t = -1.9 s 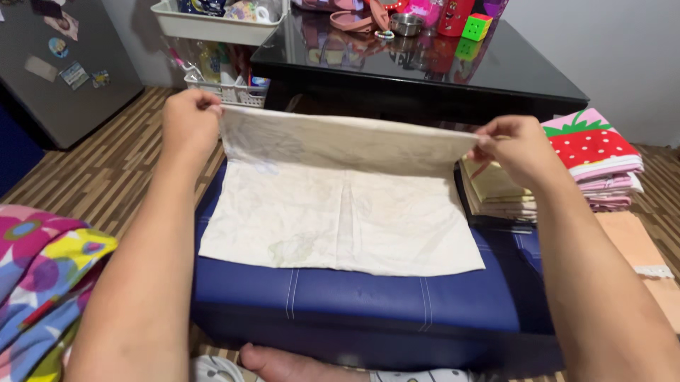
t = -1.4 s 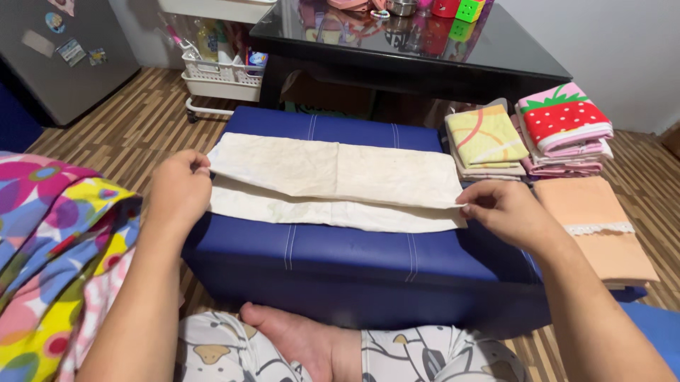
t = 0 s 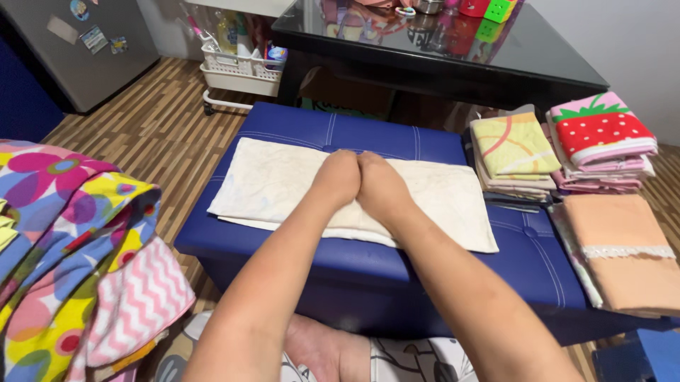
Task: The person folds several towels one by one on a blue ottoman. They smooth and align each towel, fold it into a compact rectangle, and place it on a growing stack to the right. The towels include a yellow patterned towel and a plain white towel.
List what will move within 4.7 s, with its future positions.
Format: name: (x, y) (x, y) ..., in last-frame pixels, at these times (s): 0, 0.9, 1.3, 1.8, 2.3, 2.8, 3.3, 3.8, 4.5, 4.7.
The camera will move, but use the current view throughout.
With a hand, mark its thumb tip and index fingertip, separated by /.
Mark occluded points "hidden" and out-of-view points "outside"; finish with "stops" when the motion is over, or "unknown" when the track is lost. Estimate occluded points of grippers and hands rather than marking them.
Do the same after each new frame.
plain white towel: (351, 196) (343, 192) (344, 193) (346, 196) (358, 192) (446, 145) (360, 183) (335, 203) (337, 204) (374, 201)
left hand: (355, 160)/(357, 154) (303, 161)/(285, 139) (270, 156)/(243, 131) (250, 195)/(223, 189) (253, 162)/(259, 159) (483, 148)/(494, 133) (230, 203)/(243, 201) (208, 172)/(207, 191) (305, 137)/(308, 127) (394, 135)/(392, 124)
right hand: (353, 169)/(350, 157) (384, 191)/(415, 156) (404, 196)/(433, 163) (353, 242)/(342, 206) (382, 211)/(378, 202) (423, 115)/(370, 116) (514, 140)/(449, 120) (468, 221)/(479, 182) (339, 186)/(333, 170) (459, 143)/(411, 152)

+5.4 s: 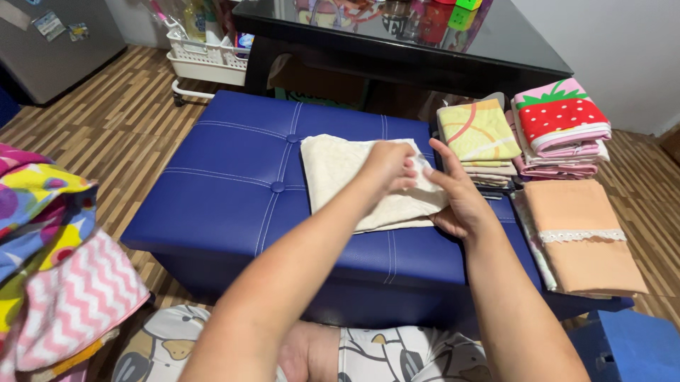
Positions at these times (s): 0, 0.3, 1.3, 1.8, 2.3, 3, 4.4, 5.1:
plain white towel: (356, 178) (373, 187) (357, 189) (352, 188) (345, 190) (345, 179) (337, 168) (338, 176)
left hand: (414, 152)/(416, 158) (357, 169)/(348, 160) (358, 190)/(351, 158) (327, 160)/(312, 140) (281, 192)/(280, 189) (303, 168)/(302, 162) (354, 178)/(360, 148) (325, 158)/(315, 136)
right hand: (427, 175)/(429, 145) (416, 202)/(411, 176) (351, 190)/(364, 155) (362, 177)/(376, 141) (325, 275)/(331, 207) (393, 182)/(379, 193) (343, 176)/(344, 159) (347, 172)/(374, 149)

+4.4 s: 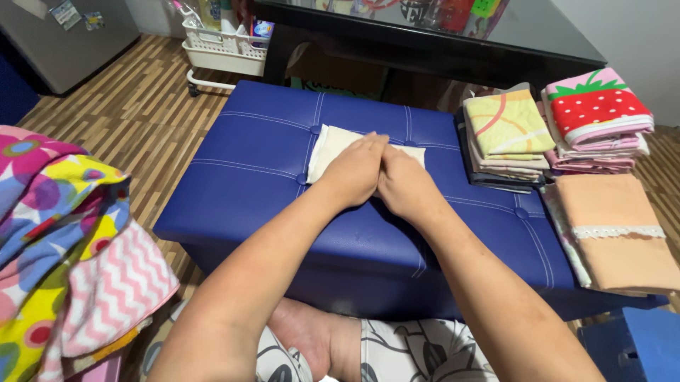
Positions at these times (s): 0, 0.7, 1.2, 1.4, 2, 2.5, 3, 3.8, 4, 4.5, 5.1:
plain white towel: (361, 159) (361, 168) (364, 165) (363, 164) (368, 149) (369, 162) (359, 150) (459, 108) (481, 111) (503, 90) (522, 111)
left hand: (378, 169)/(384, 138) (347, 149)/(336, 127) (348, 151)/(318, 131) (344, 157)/(335, 147) (335, 143)/(337, 113) (341, 143)/(342, 128) (336, 131)/(339, 128) (432, 108)/(437, 99) (463, 110)/(465, 101) (478, 79)/(495, 65) (505, 98)/(502, 97)
right hand: (369, 167)/(369, 150) (372, 164)/(397, 139) (367, 172)/(401, 156) (368, 174)/(401, 154) (406, 139)/(413, 125) (409, 149)/(409, 138) (401, 160)/(387, 146) (476, 152)/(498, 111) (495, 162)/(522, 119) (520, 191)/(527, 176) (513, 189)/(516, 179)

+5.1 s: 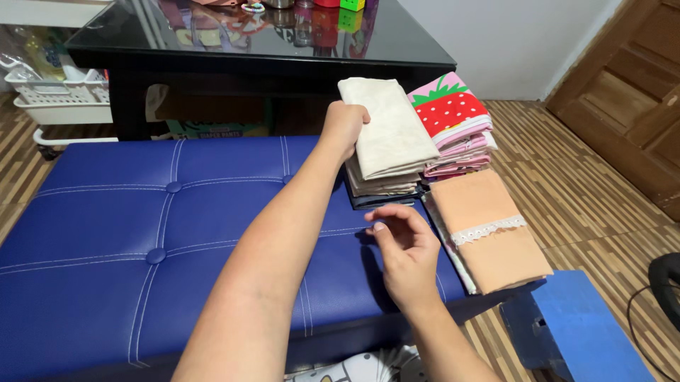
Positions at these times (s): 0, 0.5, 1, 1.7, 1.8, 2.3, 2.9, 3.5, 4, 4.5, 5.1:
plain white towel: (389, 125) (361, 123) (364, 132) (362, 139) (361, 135) (343, 131) (325, 174) stops
left hand: (367, 117)/(367, 116) (354, 103)/(341, 81) (390, 121)/(388, 119) (381, 122)/(383, 125) (381, 119)/(381, 111) (282, 149)/(283, 142) (255, 146)/(259, 144) (222, 163)/(227, 165) outside unknown
right hand: (376, 223)/(376, 211) (376, 119)/(370, 89) (350, 147)/(366, 115) (332, 168)/(373, 120) (335, 169)/(374, 121) (326, 159)/(368, 112) (250, 192)/(261, 153) (212, 176)/(214, 165) outside outside outside

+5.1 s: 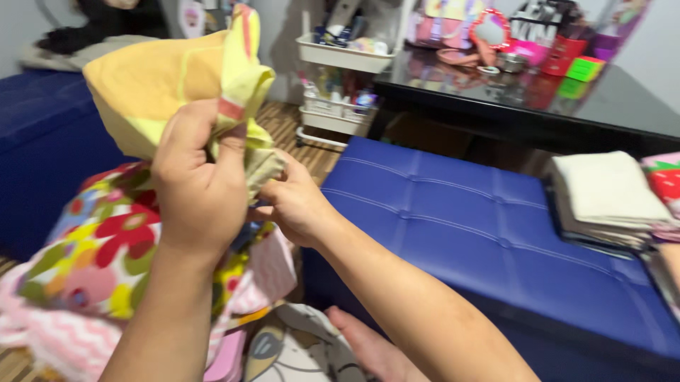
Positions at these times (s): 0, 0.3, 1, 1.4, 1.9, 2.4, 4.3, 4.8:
yellow towel with circle pattern: (191, 101) (358, 118) (467, 213) (463, 217) (441, 227) (466, 242) (466, 173) (448, 216)
left hand: (239, 123)/(234, 122) (387, 134)/(386, 130) (396, 185)/(399, 178) (361, 161)/(365, 152) (420, 203)/(393, 181) (476, 293)/(478, 274) (413, 78)/(411, 39) (393, 224)/(420, 188)
right hand: (249, 182)/(245, 152) (368, 176)/(375, 144) (526, 239)/(535, 223) (575, 217)/(595, 184) (529, 236)/(548, 187) (546, 227)/(562, 172) (576, 129)/(630, 56) (521, 293)/(496, 262)

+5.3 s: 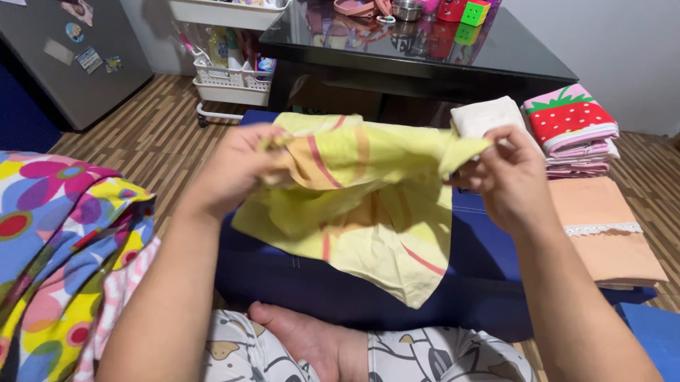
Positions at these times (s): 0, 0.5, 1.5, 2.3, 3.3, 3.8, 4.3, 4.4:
yellow towel with circle pattern: (356, 191) (344, 204) (353, 193) (362, 212) (370, 131) (370, 119) (367, 146) (366, 147)
left hand: (292, 163)/(298, 155) (385, 195)/(362, 132) (343, 73)/(351, 58) (292, 121)/(282, 126) outside unknown
right hand: (480, 145)/(481, 146) (411, 148)/(408, 142) (425, 218)/(418, 208) (447, 110)/(426, 113) outside outside (503, 6)/(499, 3) (491, 18)/(488, 10)

